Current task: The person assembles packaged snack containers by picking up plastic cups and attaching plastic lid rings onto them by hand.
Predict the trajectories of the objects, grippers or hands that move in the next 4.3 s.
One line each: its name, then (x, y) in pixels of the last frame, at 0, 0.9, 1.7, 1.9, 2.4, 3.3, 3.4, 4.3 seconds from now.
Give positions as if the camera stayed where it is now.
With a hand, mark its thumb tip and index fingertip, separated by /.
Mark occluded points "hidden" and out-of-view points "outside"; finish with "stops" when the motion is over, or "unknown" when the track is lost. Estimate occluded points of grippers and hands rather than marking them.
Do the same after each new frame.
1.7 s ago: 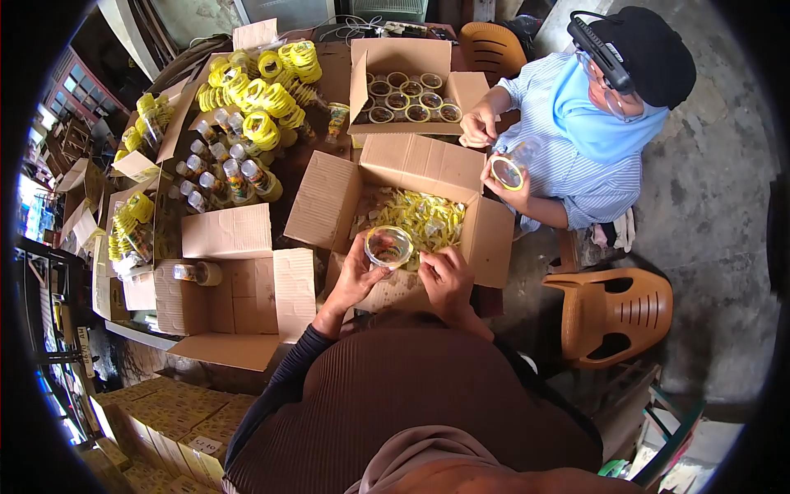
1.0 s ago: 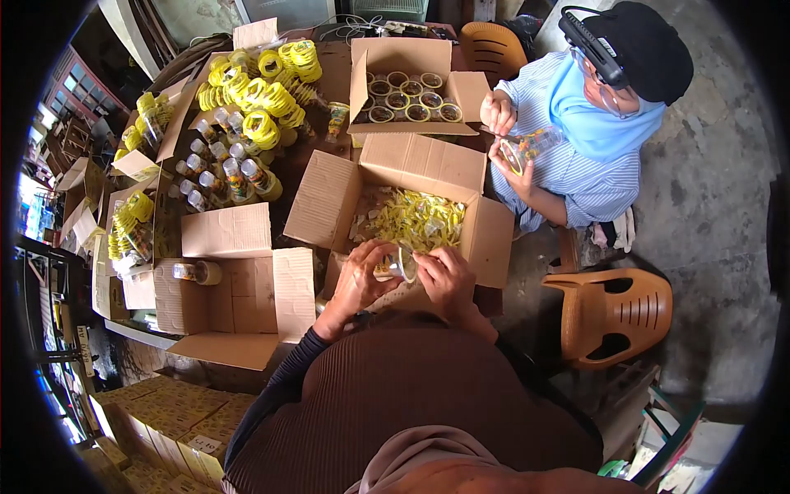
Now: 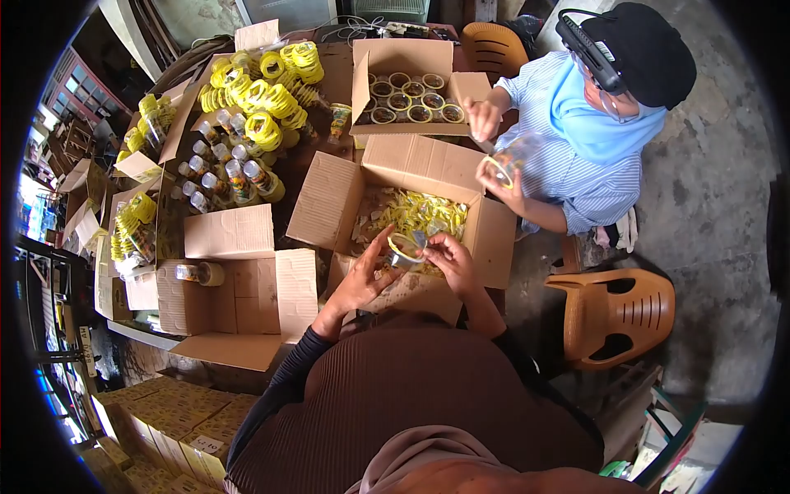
clear printed plastic cup: (401, 252) (385, 246) (389, 249) (385, 245) (389, 248) (389, 249) (389, 250) (387, 244)
left hand: (404, 275)/(391, 227) (394, 254)/(390, 249) (401, 260)/(401, 255) (397, 256)/(397, 251) (399, 260)/(401, 253) (397, 260)/(398, 253) (396, 261)/(398, 255) (388, 258)/(385, 252)
right hand: (425, 248)/(425, 243) (425, 256)/(427, 250) (419, 255)/(420, 246) (418, 262)/(418, 253) (418, 250)/(420, 243) (418, 261)/(418, 253) (416, 259)/(416, 251) (432, 255)/(434, 250)

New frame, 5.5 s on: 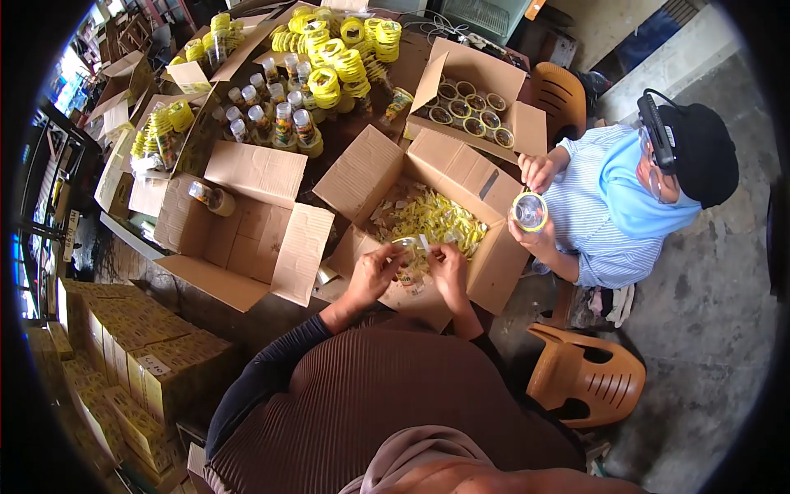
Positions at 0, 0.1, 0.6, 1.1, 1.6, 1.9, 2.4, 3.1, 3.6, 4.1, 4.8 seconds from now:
clear printed plastic cup: (405, 258) (395, 256) (381, 262) (393, 274) (397, 247) (391, 225) (395, 210) (397, 221) (420, 257) (403, 235) (182, 193)
small grey cutter blade: (425, 243) (427, 249) (420, 281) stops
left hand: (400, 256)/(400, 248) (390, 242)/(390, 238) (370, 229)/(373, 233) (394, 236)/(396, 243) (390, 218)/(396, 225) (382, 217)/(392, 219) (381, 221)/(388, 228) (389, 229)/(393, 236) (402, 230)/(404, 231) (408, 260)/(399, 231) (181, 193)/(164, 191)
right hand: (430, 251)/(433, 246) (432, 255)/(436, 248) (422, 264)/(428, 259) (418, 237)/(420, 235) (427, 233)/(428, 230) (445, 222)/(440, 226) (418, 232)/(418, 235) (434, 240)/(435, 244) (437, 241)/(430, 230) (415, 238)/(429, 209) (423, 258)/(425, 244)

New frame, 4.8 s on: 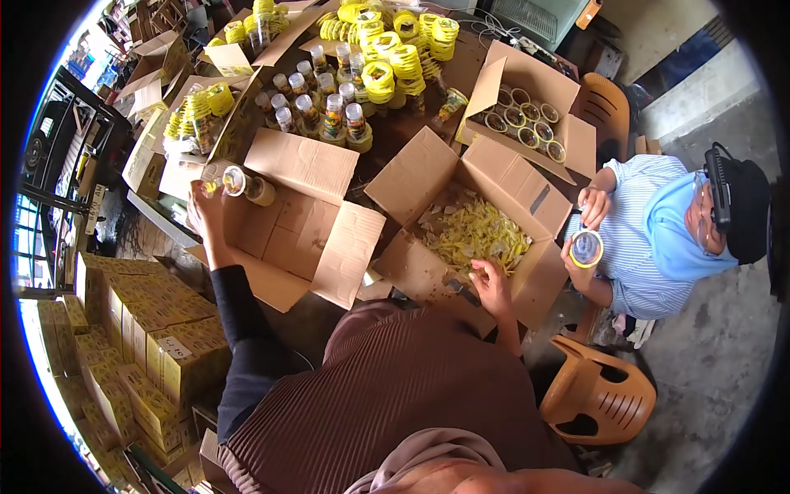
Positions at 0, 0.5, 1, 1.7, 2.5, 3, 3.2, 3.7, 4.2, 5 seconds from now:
clear printed plastic cup: (222, 184) (244, 183) stops
stack of yellow-rimmed plastic cups: (357, 125) (357, 125) (357, 125) (357, 125) (386, 141) (425, 158) (465, 230) (502, 269) (501, 284) (476, 231)
plastic cup with loose yellow rim: hidden hidden hidden hidden hidden hidden hidden (439, 250) (450, 215) (447, 290)
left hand: (219, 183)/(201, 179) (248, 178)/(235, 163) (257, 167)/(235, 152) (368, 153)/(373, 144) (377, 157)/(369, 143) (408, 177)/(402, 155) (433, 241)/(440, 211) (429, 263)/(428, 237) (445, 237)/(432, 214) (439, 311)/(430, 282)
right hand: (472, 270)/(475, 257) (463, 283)/(465, 272) (473, 275)/(475, 263) (483, 287)/(485, 278) (489, 289)/(491, 281) (477, 275)/(485, 257) (477, 262)/(519, 228) (513, 285)/(548, 263) (505, 296)/(544, 279) (463, 283)/(469, 260)

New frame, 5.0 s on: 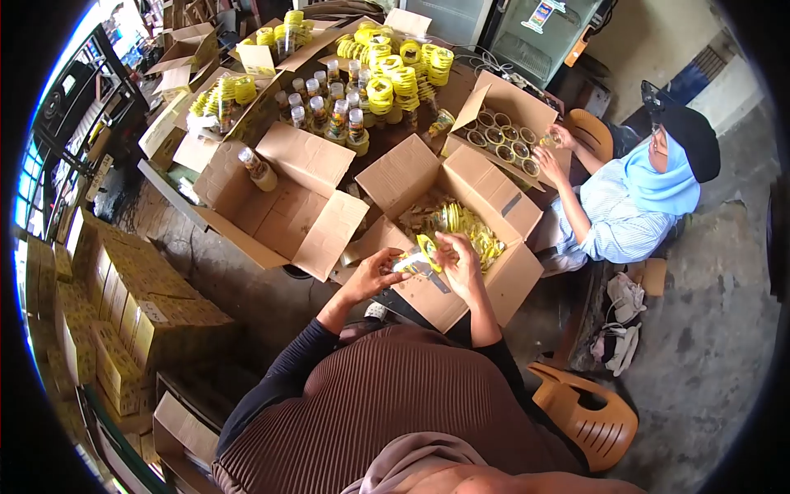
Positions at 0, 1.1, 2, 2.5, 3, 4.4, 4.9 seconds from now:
plastic cup with loose yellow rim: (416, 257) (472, 322) (465, 310) (455, 306) (435, 307) (461, 311) (426, 300)
left hand: (407, 274)/(402, 253) (467, 339)/(471, 314) (461, 327)/(464, 300) (448, 321)/(454, 295) (440, 322)/(425, 293) (460, 321)/(454, 297) (431, 314)/(413, 287)
right hand: (431, 251)/(437, 231) (478, 307)/(484, 305) (478, 275)/(477, 285) (469, 265)/(467, 271) (486, 259)/(492, 255) (481, 280)/(476, 282) (472, 254)/(471, 235)

